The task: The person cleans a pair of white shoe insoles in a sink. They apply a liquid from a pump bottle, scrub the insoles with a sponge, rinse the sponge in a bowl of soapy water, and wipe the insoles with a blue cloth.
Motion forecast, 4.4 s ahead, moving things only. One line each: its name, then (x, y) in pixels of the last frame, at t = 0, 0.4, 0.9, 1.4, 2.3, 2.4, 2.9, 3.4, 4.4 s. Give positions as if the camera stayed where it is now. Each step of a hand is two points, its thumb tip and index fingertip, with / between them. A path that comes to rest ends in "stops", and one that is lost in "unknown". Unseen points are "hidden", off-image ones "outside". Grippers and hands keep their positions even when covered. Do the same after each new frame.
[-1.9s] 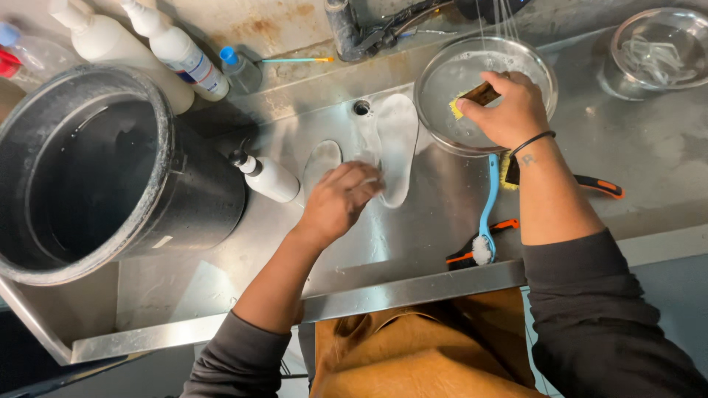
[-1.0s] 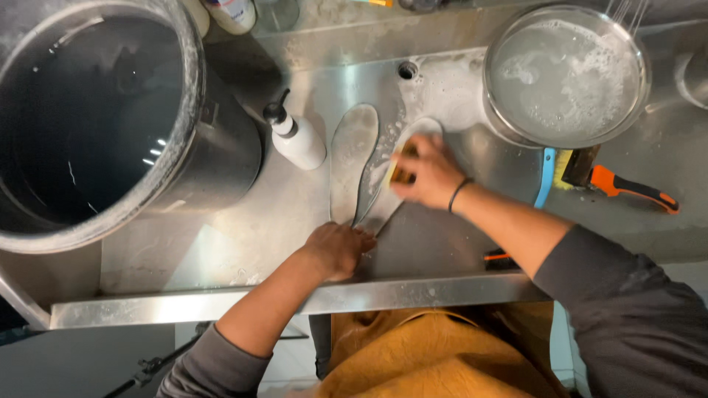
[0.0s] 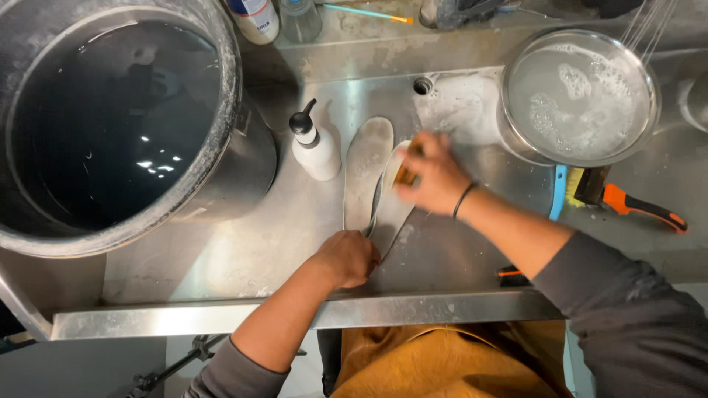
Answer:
white insole with blue underside: (392, 202) (392, 203) (398, 189) (394, 199) (398, 197) (395, 194) (395, 191) (391, 203) (407, 193)
wooden scrub brush with yellow bristles: (407, 168) (399, 170) (389, 197) (398, 180) (461, 136) (428, 161) (387, 200) (393, 171) (548, 105)
left hand: (374, 266)/(370, 266) (378, 261)/(366, 263) (370, 267)/(363, 266) (369, 269)/(362, 268) (368, 273)/(360, 271) (368, 274)/(364, 270) (372, 271)/(364, 272) (375, 271)/(363, 270) (380, 253)/(395, 220)
right hand: (399, 188)/(400, 158) (393, 191)/(389, 157) (386, 225)/(373, 195) (396, 203)/(390, 175) (444, 157)/(455, 125) (414, 181)/(420, 146) (378, 229)/(370, 194) (388, 191)/(383, 163) (525, 108)/(549, 91)

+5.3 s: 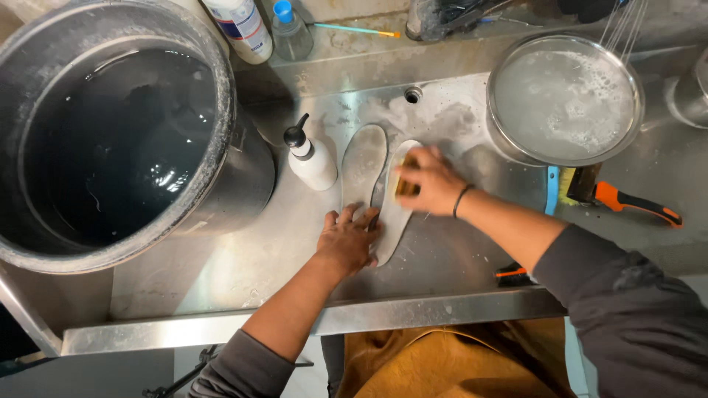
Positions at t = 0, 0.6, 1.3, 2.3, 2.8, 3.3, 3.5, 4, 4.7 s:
wooden scrub brush with yellow bristles: (405, 178) (393, 182) (418, 144) (386, 196) (402, 173) (419, 148) (397, 213) (397, 177) (384, 192)
right hand: (399, 201)/(394, 172) (386, 202)/(380, 169) (407, 166)/(412, 134) (378, 221)/(372, 191) (394, 192)/(391, 163) (407, 169)/(412, 137) (391, 240)/(383, 207) (391, 202)/(388, 175) (379, 218)/(371, 185)

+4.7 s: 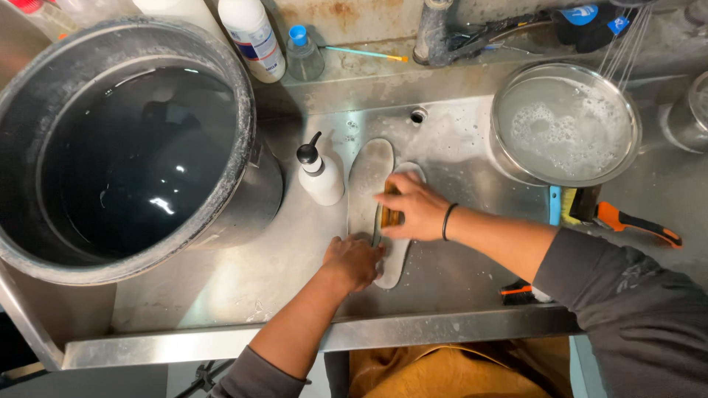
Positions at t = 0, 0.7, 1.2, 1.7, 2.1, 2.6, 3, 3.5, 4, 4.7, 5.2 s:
white insole with blue underside: (396, 229) (403, 224) (397, 226) (398, 219) (400, 220) (394, 224) (429, 206) (421, 231) (404, 251) (413, 235) (435, 199)
wooden scrub brush with yellow bristles: (389, 207) (418, 162) (392, 209) (408, 221) (549, 109) (551, 143) (551, 123) (405, 254) (407, 241) (452, 168) (544, 122)
left hand: (380, 272)/(384, 250) (378, 270)/(384, 248) (378, 271)/(384, 248) (379, 270)/(385, 246) (381, 248)/(383, 249) (404, 179)/(412, 168) (397, 190)/(392, 188) (378, 271)/(370, 268) (376, 287)/(370, 309) (378, 267)/(365, 266) (425, 220)/(421, 220)
right hand: (384, 232)/(377, 200) (406, 182)/(408, 154) (386, 236)/(381, 201) (402, 248)/(392, 217) (520, 122)/(552, 88) (531, 146)/(556, 126) (537, 134)/(566, 100) (398, 284)/(391, 249) (404, 268)/(401, 236) (438, 188)/(450, 154) (532, 125)/(563, 100)

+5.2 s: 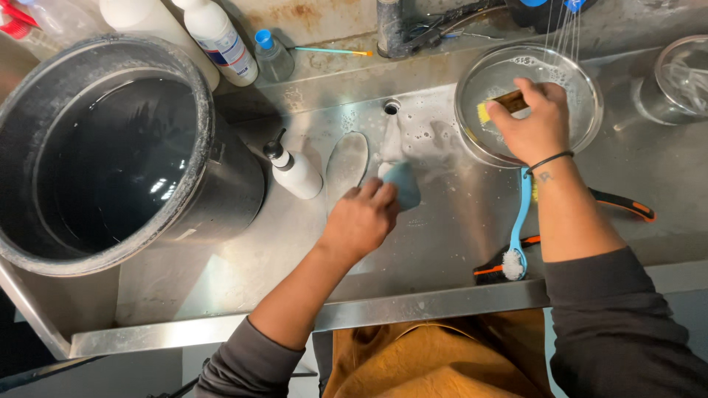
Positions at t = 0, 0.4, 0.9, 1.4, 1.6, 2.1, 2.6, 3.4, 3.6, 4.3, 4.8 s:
white insole with blue underside: (398, 186) (385, 191) (384, 194) (387, 198) (383, 197) (374, 211) (373, 213) (373, 214) (376, 203) (373, 214) (390, 225)
wooden scrub brush with yellow bristles: (503, 105) (420, 152) (432, 145) (383, 188) (398, 189) (399, 170) (383, 162) (399, 154) (369, 231) (402, 151) (505, 118)
left hand: (390, 206)/(386, 206) (361, 216)/(354, 207) (352, 228)/(348, 221) (369, 245)/(367, 242) (359, 251)/(361, 251) (350, 266)/(347, 270) (352, 268)/(346, 276) (344, 270)/(345, 272) (344, 269)/(344, 270) (352, 278)/(358, 272) (378, 211)/(403, 184)
right hand: (491, 108)/(520, 83) (414, 161)/(421, 124) (441, 142)/(435, 123) (381, 178)/(378, 172) (391, 191)/(391, 170) (392, 188)/(395, 161) (375, 183)/(375, 153) (385, 173)/(398, 143) (368, 259)/(359, 227) (392, 170)/(397, 135) (497, 112)/(521, 96)

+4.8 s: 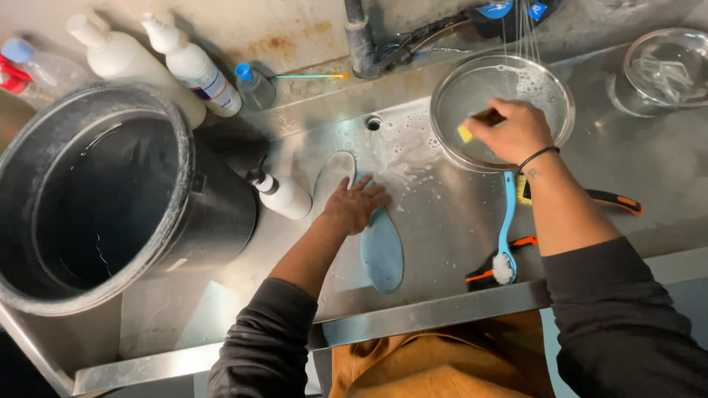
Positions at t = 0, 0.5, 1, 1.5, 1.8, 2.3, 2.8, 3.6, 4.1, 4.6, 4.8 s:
white insole with blue underside: (379, 238) (389, 238) (365, 227) (363, 225) (357, 229) (359, 229) (360, 233) (365, 240) (366, 243) (402, 189) (431, 196)
wooden scrub brush with yellow bristles: (477, 125) (497, 117) (397, 182) (373, 178) (368, 196) (392, 160) (359, 194) (365, 197) (415, 205) (451, 217) (451, 217)
left hand: (366, 225)/(389, 197) (379, 215)/(381, 207) (359, 253)/(349, 242) (353, 257)/(342, 269) (354, 260)/(342, 274) (350, 260)/(342, 261) (354, 257)/(349, 259) (352, 268)/(346, 266) (339, 271)/(333, 265) (404, 241)/(396, 238) (409, 244)/(403, 238)
right hand: (467, 121)/(491, 103) (480, 119)/(509, 97) (393, 192)/(393, 159) (370, 195)/(371, 170) (370, 217)/(366, 189) (387, 178)/(392, 148) (360, 214)/(356, 186) (363, 216)/(362, 185) (411, 225)/(411, 199) (410, 162)/(393, 173) (438, 141)/(410, 148)

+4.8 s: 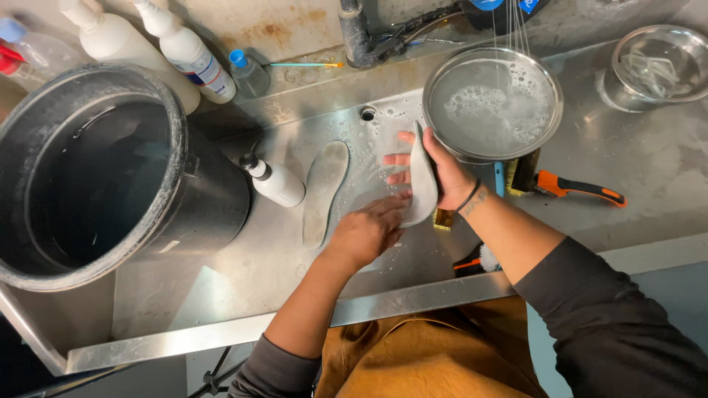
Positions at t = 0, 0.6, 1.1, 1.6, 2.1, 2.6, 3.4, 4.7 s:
white insole with blue underside: (421, 182) (430, 175) (417, 188) (376, 197) (378, 187) (380, 185) (380, 188) (371, 159)
left hand: (399, 229)/(394, 223) (390, 227)/(389, 193) (376, 222)/(379, 201) (368, 205)/(368, 194) (370, 197)/(370, 191) (377, 197)/(375, 193) (371, 197)/(374, 193) (338, 170)/(340, 163)
right hand: (429, 128)/(403, 136) (444, 121)/(455, 111) (436, 124)/(419, 128) (382, 198)/(377, 194) (382, 200)/(375, 195) (387, 202)/(385, 202) (383, 114)/(382, 112) (384, 189)/(386, 144)

